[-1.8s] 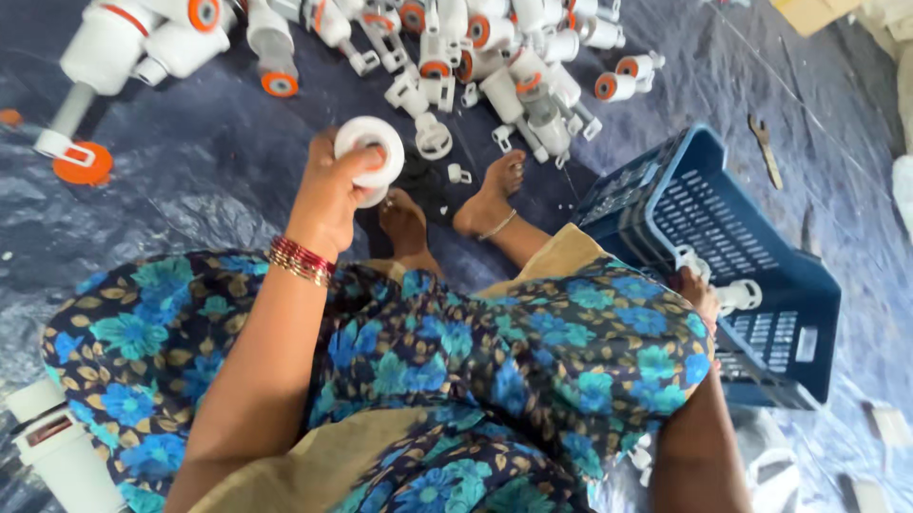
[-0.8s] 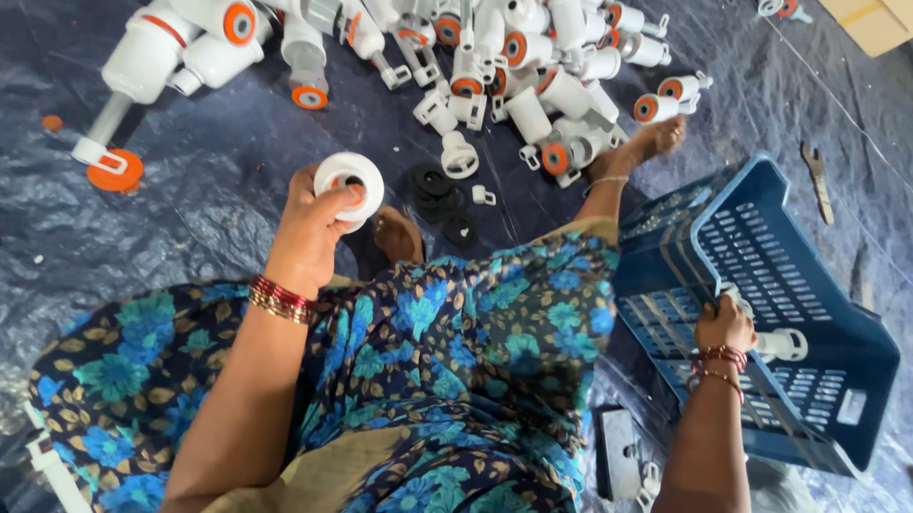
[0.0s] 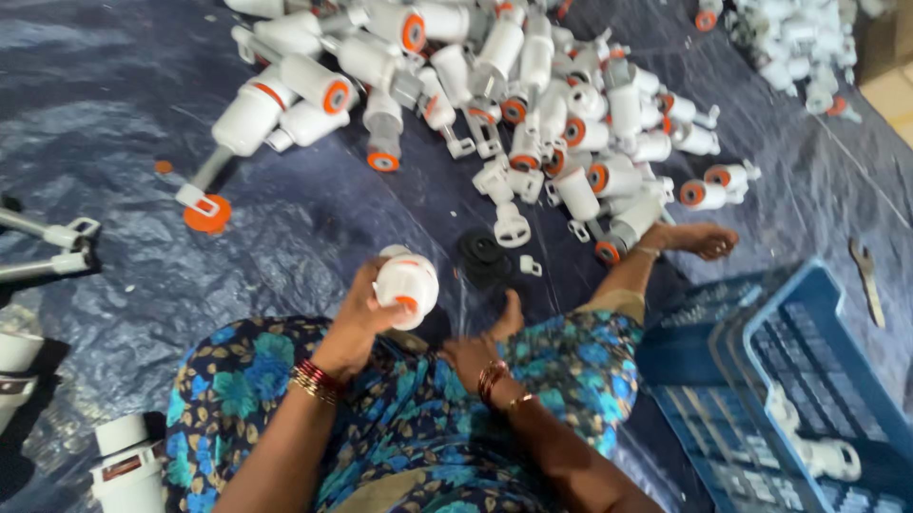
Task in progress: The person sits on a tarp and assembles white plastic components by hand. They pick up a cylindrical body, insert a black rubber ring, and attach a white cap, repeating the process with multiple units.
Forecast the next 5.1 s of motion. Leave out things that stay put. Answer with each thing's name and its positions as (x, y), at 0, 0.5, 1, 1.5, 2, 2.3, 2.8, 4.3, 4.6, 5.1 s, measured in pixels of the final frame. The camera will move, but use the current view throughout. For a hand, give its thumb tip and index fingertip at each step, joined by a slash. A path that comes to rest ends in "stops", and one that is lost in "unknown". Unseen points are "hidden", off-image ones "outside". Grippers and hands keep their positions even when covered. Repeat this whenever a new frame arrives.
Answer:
white slotted threaded cap: (407, 289) (427, 314) (429, 332) (430, 341) (429, 345) (436, 340) (440, 336) (531, 316) (534, 320) (547, 322)
white cylindrical valve body with orange seal: (397, 258) (405, 260) (404, 273) (403, 276) (398, 282) (398, 283) (402, 284) (479, 278) (489, 291) (501, 291)
left hand: (406, 310)/(401, 263) (436, 342)/(416, 290) (441, 358)/(416, 308) (448, 367)/(422, 311) (450, 372)/(417, 318) (443, 363)/(395, 304) (268, 347)/(271, 324) (347, 373)/(312, 414) (388, 327)/(354, 350) (452, 345)/(439, 308)
right hand: (442, 355)/(446, 344) (447, 370)/(440, 348) (486, 317)/(480, 300) (444, 338)/(436, 319) (444, 345)/(435, 324) (451, 327)/(435, 318) (448, 333)/(439, 324) (553, 312)/(531, 301) (550, 322)/(531, 303) (564, 326)/(547, 306)

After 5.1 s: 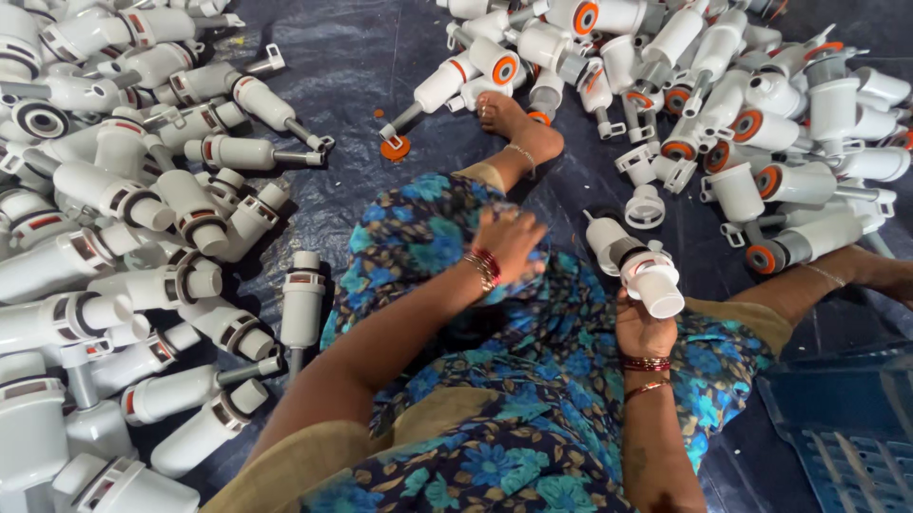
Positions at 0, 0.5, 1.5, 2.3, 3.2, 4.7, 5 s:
white slotted threaded cap: (653, 284) (653, 282) (551, 337) (561, 311) (553, 307) stops
white cylindrical valve body with orange seal: (611, 244) (627, 256) (598, 299) (573, 239) (574, 245) stops
left hand: (543, 265)/(540, 232) (509, 325)/(515, 317) (555, 294)/(557, 284) (565, 291)/(554, 271) (545, 294)/(550, 280) (549, 308)/(557, 288) (554, 303)/(555, 280)
right hand: (670, 290)/(658, 269) (678, 285)/(658, 265) (575, 323)/(563, 311) (581, 307)/(577, 298) (572, 304)/(572, 288) (564, 317)/(571, 297) (567, 321)/(572, 299)

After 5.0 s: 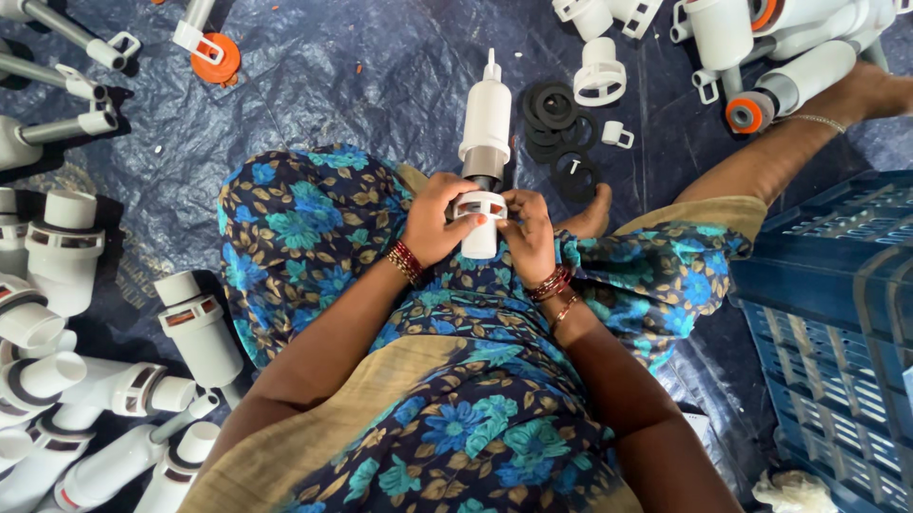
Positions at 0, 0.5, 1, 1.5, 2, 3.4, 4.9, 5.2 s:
left hand: (480, 218)/(476, 187) (483, 228)/(485, 200) (484, 218)/(479, 188) (485, 227)/(485, 197) (479, 225)/(478, 197) (476, 222)/(478, 197) (487, 218)/(470, 174) (496, 249)/(482, 173)
right hand: (499, 224)/(501, 199) (492, 228)/(497, 201) (495, 226)/(501, 199) (486, 229)/(491, 202) (485, 228)/(489, 195) (481, 227)/(490, 200) (499, 210)/(499, 189) (495, 204)/(498, 183)

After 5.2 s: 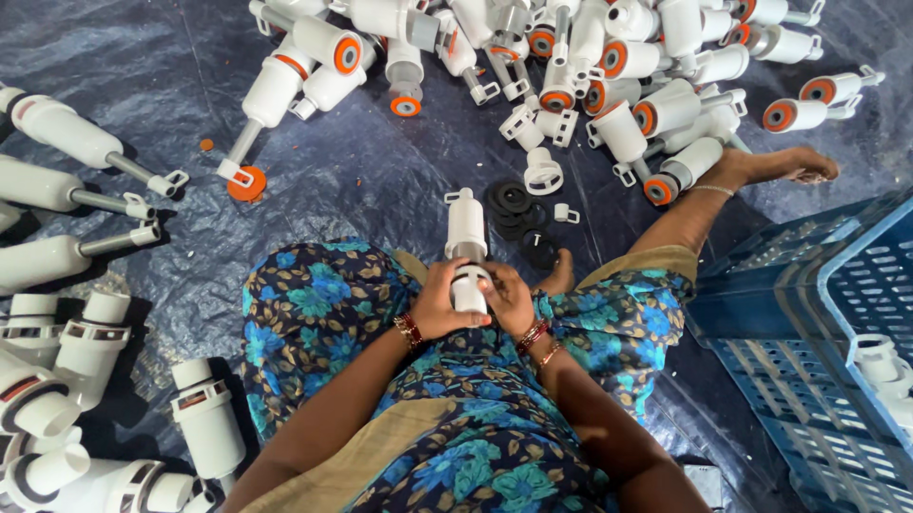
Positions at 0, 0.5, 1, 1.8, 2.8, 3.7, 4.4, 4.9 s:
white slotted threaded cap: (471, 289) (409, 243) (418, 248) (417, 251) (420, 270) (426, 258) (414, 263) (438, 262)
white cylindrical valve body with orange seal: (466, 231) (451, 217) (461, 219) (464, 221) (490, 268) (481, 267) (470, 281) (493, 281)
left hand: (486, 320)/(466, 258) (376, 235)/(413, 226) (386, 239)/(427, 233) (386, 243)/(424, 238) (380, 250)/(435, 257) (391, 240)/(434, 245) (426, 252)/(427, 245) (458, 255)/(453, 239)
right hand: (481, 281)/(482, 266) (527, 250)/(511, 254) (514, 260)/(516, 255) (488, 262)/(477, 265) (499, 289)/(512, 241) (474, 294)/(487, 241) (459, 304)/(478, 255) (478, 304)/(502, 253)

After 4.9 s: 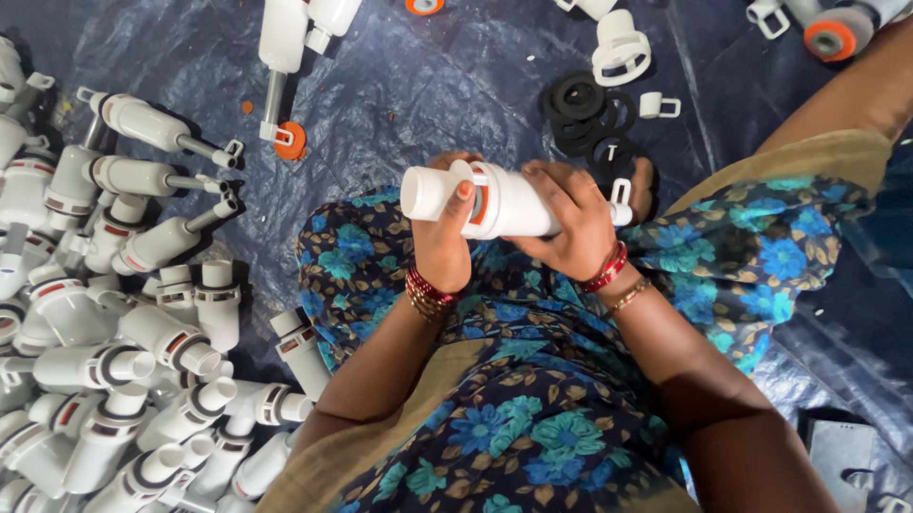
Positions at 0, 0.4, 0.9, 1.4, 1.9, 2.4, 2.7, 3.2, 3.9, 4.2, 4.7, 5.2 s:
white slotted threaded cap: (445, 197) (454, 224) (462, 250) (448, 245) (435, 247) (442, 238) (444, 278) (434, 278) (451, 316) (438, 258) (426, 242) (444, 403)
white cylindrical valve body with orange seal: (519, 205) (538, 243) (546, 273) (531, 258) (524, 249) (528, 226) (528, 266) (517, 274) (529, 311) (517, 272) (500, 230) (539, 357)
left hand: (464, 186)/(463, 159) (480, 218)/(483, 185) (489, 260)/(506, 211) (462, 258)/(465, 206) (468, 258)/(445, 214) (475, 249)/(437, 199) (482, 289)/(456, 241) (473, 277)/(444, 248) (484, 310)/(467, 267) (479, 261)/(452, 222) (467, 240)/(428, 203) (483, 421)/(469, 383)
right hand: (509, 231)/(527, 168) (520, 275)/(538, 201) (529, 297)/(544, 226) (523, 287)/(532, 214) (508, 280)/(513, 201) (517, 248)/(523, 181) (501, 301)/(505, 213) (495, 292)/(500, 224) (516, 345)/(480, 268) (501, 315)/(479, 210) (481, 258)/(498, 178) (528, 366)/(485, 307)

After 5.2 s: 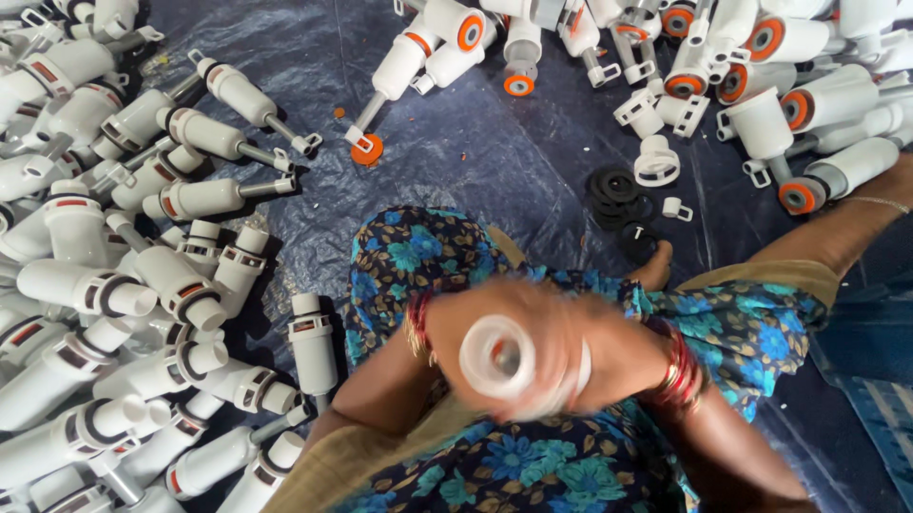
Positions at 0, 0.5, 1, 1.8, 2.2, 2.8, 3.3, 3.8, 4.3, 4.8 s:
white slotted threaded cap: (511, 359) (514, 243) (516, 250) (520, 265) (522, 257) (530, 268) (522, 273) (514, 264) (482, 225) (497, 227)
white cylindrical valve body with orange seal: (573, 368) (558, 284) (561, 284) (569, 290) (569, 291) (578, 293) (569, 303) (560, 307) (623, 217) (546, 181)
left hand: (537, 384)/(540, 343) (525, 239)/(524, 214) (540, 249)/(527, 221) (551, 267)/(534, 236) (536, 263)/(531, 230) (557, 296)/(548, 251) (545, 295)/(537, 262) (523, 282)/(529, 249) (445, 194)/(513, 181) (467, 199)/(509, 200)
right hand: (539, 398)/(521, 330) (527, 320)/(554, 248) (527, 311)/(566, 239) (541, 313)/(577, 245) (537, 316)/(575, 248) (539, 317)/(574, 255) (534, 322)/(576, 262) (528, 331)/(558, 271) (600, 214)/(584, 190) (547, 234)/(552, 196)

